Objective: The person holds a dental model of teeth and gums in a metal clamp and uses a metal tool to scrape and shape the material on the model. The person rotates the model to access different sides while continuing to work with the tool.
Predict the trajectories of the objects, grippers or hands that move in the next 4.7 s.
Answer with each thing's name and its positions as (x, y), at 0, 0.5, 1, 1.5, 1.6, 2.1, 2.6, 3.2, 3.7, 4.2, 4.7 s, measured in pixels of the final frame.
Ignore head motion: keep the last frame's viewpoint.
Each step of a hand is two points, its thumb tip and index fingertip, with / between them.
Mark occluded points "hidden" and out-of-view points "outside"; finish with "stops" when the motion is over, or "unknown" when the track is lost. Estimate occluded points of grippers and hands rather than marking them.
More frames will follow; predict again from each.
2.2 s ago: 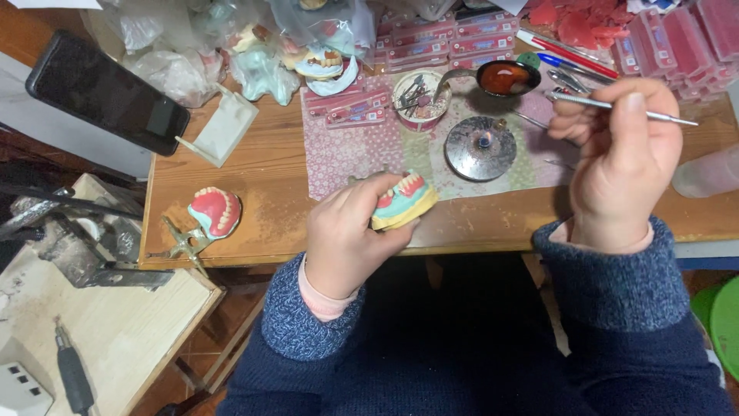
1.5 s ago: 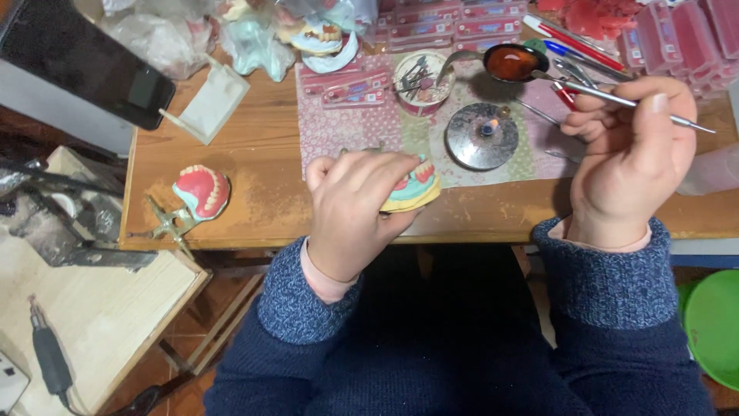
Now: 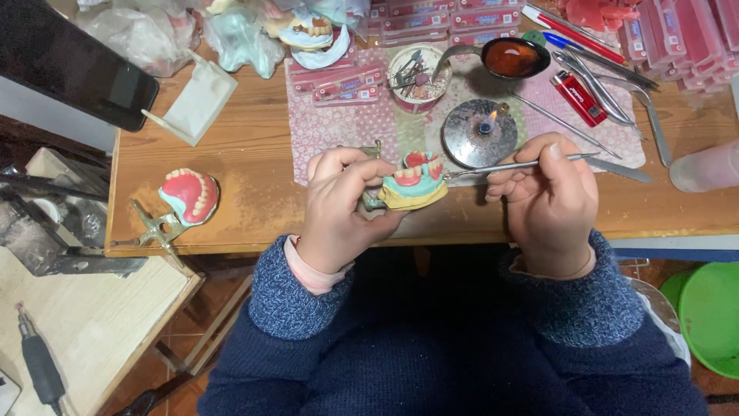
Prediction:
dental model on yellow plaster base in metal clamp: (406, 185) (405, 185) (417, 175) (417, 165) (415, 165) (409, 169) (412, 170) (410, 177) (404, 183) stops
slim metal wax sculpting tool: (522, 164) (510, 171) (603, 79) (551, 132) (537, 156) (514, 194) (607, 84) (548, 151) (526, 186) (532, 183) (604, 78)
left hand: (402, 210)/(390, 167) (405, 210)/(394, 171) (412, 200)/(412, 163) (407, 191)/(407, 156) (406, 191)/(406, 156) (407, 194)/(405, 155) (405, 190)/(408, 155) (409, 198)/(408, 154) (405, 203)/(403, 157) (404, 206)/(400, 161) (405, 208)/(407, 157)
right hand: (557, 147)/(530, 159) (550, 150)/(520, 165) (636, 71)/(602, 84) (611, 120)/(568, 142) (583, 136)/(543, 157) (535, 197)/(514, 193) (651, 78)/(613, 88) (583, 135)/(546, 146) (544, 183)/(519, 185) (549, 179)/(529, 181) (636, 67)/(601, 89)

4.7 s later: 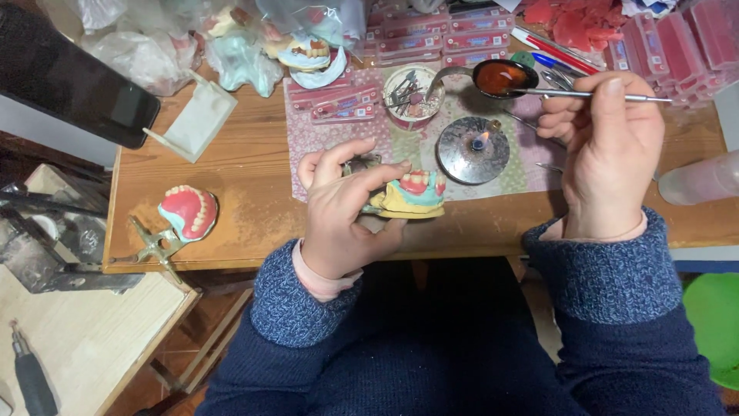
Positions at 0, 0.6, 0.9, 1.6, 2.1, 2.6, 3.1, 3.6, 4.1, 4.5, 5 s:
dental model on yellow plaster base in metal clamp: (402, 194) (402, 208) (401, 210) (400, 207) (405, 200) (404, 201) (401, 205) (399, 205) (400, 204) (401, 200) (409, 175)
slim metal wax sculpting tool: (587, 95) (518, 166) (516, 172) (529, 177) (594, 76) (558, 118) (515, 160) (526, 177) (502, 211) (518, 197) (592, 96)
left hand: (401, 217)/(403, 168) (401, 228)/(410, 183) (397, 230)/(407, 185) (399, 223)/(405, 185) (404, 223)/(409, 180) (400, 221)/(408, 178) (399, 225)/(403, 179) (399, 222)/(403, 181) (399, 222)/(404, 182) (398, 221)/(403, 181) (405, 198)/(398, 176)
right hand: (616, 85)/(585, 105) (560, 134)/(529, 165) (545, 149)/(516, 171) (543, 167)/(523, 174) (631, 60)/(596, 83) (609, 88)/(574, 124) (536, 140)/(512, 162) (538, 167)/(522, 173) (488, 203)/(484, 190) (498, 209)/(499, 193) (625, 86)/(584, 105)

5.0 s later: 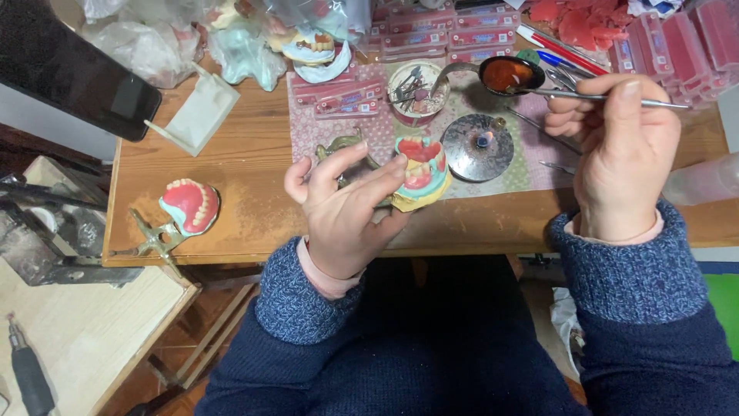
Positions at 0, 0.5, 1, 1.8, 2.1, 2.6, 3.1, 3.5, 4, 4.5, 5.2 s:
dental model on yellow plaster base in metal clamp: (412, 173) (407, 169) (403, 168) (402, 167) (403, 168) (410, 183) (396, 201) (296, 164) (343, 172) (295, 163) (356, 159)
slim metal wax sculpting tool: (598, 97) (513, 192) (471, 225) (475, 237) (501, 170) (470, 168) (459, 161) (571, 161) (568, 149) (562, 149) (605, 96)
left hand: (408, 197)/(402, 174) (410, 194)/(397, 173) (406, 197)/(392, 169) (405, 197)/(389, 168) (407, 200)/(388, 168) (413, 217)/(388, 200) (365, 254)/(345, 131) (324, 211)/(240, 150) (364, 215)/(308, 172) (329, 200)/(238, 150) (380, 211)/(304, 151)
right hand: (633, 87)/(590, 106) (555, 212)/(521, 192) (460, 247)/(463, 218) (459, 261)/(463, 229) (506, 206)/(497, 178) (421, 235)/(465, 164) (434, 254)/(469, 168) (568, 173)/(562, 144) (585, 144)/(557, 154) (593, 152)/(559, 163) (632, 96)/(603, 110)

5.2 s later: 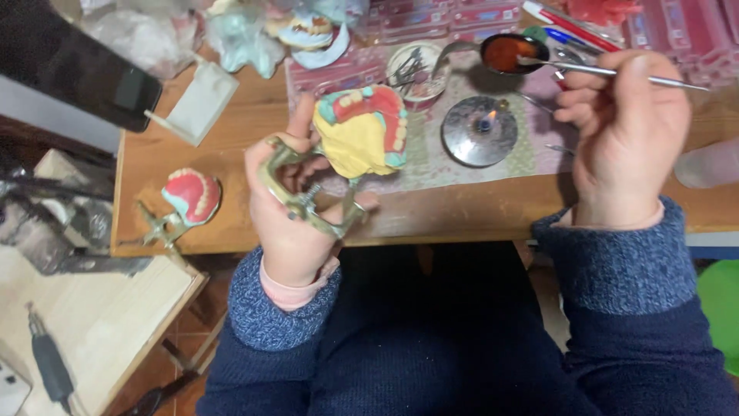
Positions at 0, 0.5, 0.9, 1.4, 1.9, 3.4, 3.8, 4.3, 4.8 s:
dental model on yellow plaster base in metal clamp: (346, 148) (368, 147) (373, 152) (374, 152) (374, 155) (366, 165) stops
slim metal wax sculpting tool: (613, 73) (612, 83) (511, 164) (514, 204) (532, 198) (512, 142) (489, 166) (477, 182) (487, 169)
left hand: (373, 201)/(291, 140) (396, 199)/(324, 147) (399, 199)/(331, 139) (397, 206)/(323, 142) (391, 209)/(328, 147) (404, 210)/(335, 161) (393, 202)/(334, 155) (397, 204)/(351, 147) (389, 210)/(366, 142)
right hand: (644, 72)/(611, 88) (641, 74)/(601, 95) (545, 157)/(512, 162) (519, 209)/(503, 192) (523, 192)/(504, 181) (544, 129)/(516, 147) (497, 159)/(485, 161) (470, 176)/(456, 174) (485, 163)/(473, 171)

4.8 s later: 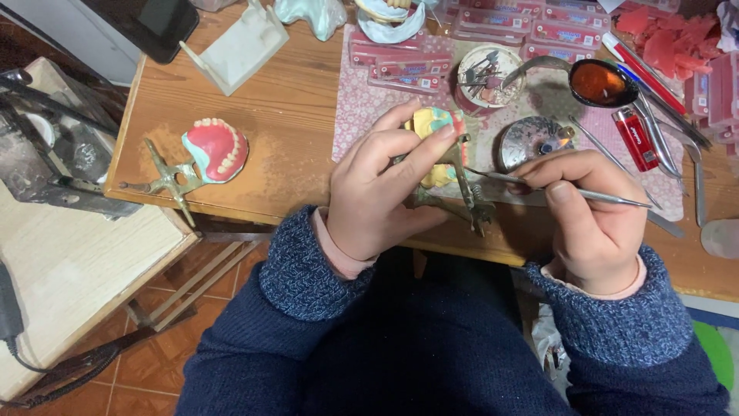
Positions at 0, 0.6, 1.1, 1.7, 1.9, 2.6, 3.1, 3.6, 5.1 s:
dental model on yellow plaster base in metal clamp: (442, 158) (467, 160) (471, 156) (460, 156) (459, 156) (458, 159) (466, 161) stops
slim metal wax sculpting tool: (557, 188) (678, 125) (606, 169) (531, 203) (522, 201) (536, 213) (685, 134) (626, 161) (692, 128)
left hand: (440, 207)/(455, 131) (454, 213)/(480, 131) (457, 208)/(499, 127) (457, 203)/(492, 127) (461, 202)/(488, 126) (469, 207)/(466, 135) (472, 203)/(480, 121) (466, 210)/(484, 130) (468, 212)/(465, 125)
right hand: (558, 182)/(538, 187) (721, 125)/(674, 130) (641, 153)/(598, 157) (533, 201)/(517, 193) (519, 198)/(506, 192) (531, 215)/(518, 201) (721, 131)/(679, 126) (647, 148)/(599, 156) (716, 120)/(670, 132)

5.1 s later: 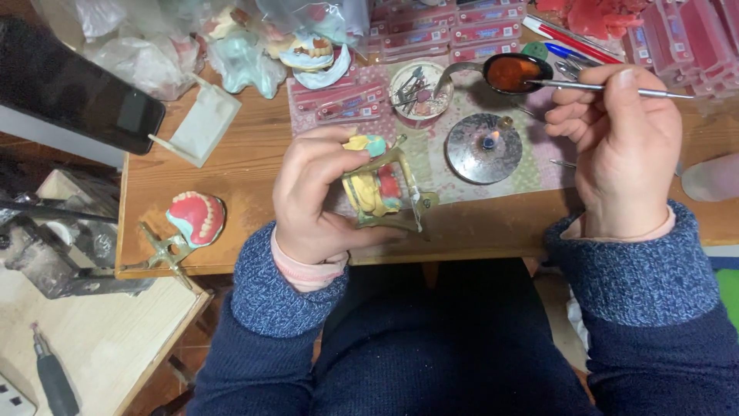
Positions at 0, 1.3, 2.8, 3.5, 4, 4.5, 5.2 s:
dental model on yellow plaster base in metal clamp: (379, 185) (374, 187) (374, 189) (359, 170) (364, 173) (364, 170) (353, 174)
slim metal wax sculpting tool: (608, 89) (542, 141) (449, 191) (597, 86) (452, 169) (425, 196) (582, 119)
left hand: (405, 225)/(361, 154) (398, 235)/(368, 161) (393, 242)/(362, 158) (377, 220)/(337, 138) (376, 222)/(346, 136) (375, 209)/(345, 130) (356, 190)/(335, 121)
right hand: (627, 76)/(591, 98) (517, 129)/(490, 140) (435, 189)/(424, 184) (614, 78)/(584, 98) (456, 160)/(436, 166) (419, 192)/(411, 188) (596, 109)/(565, 122)

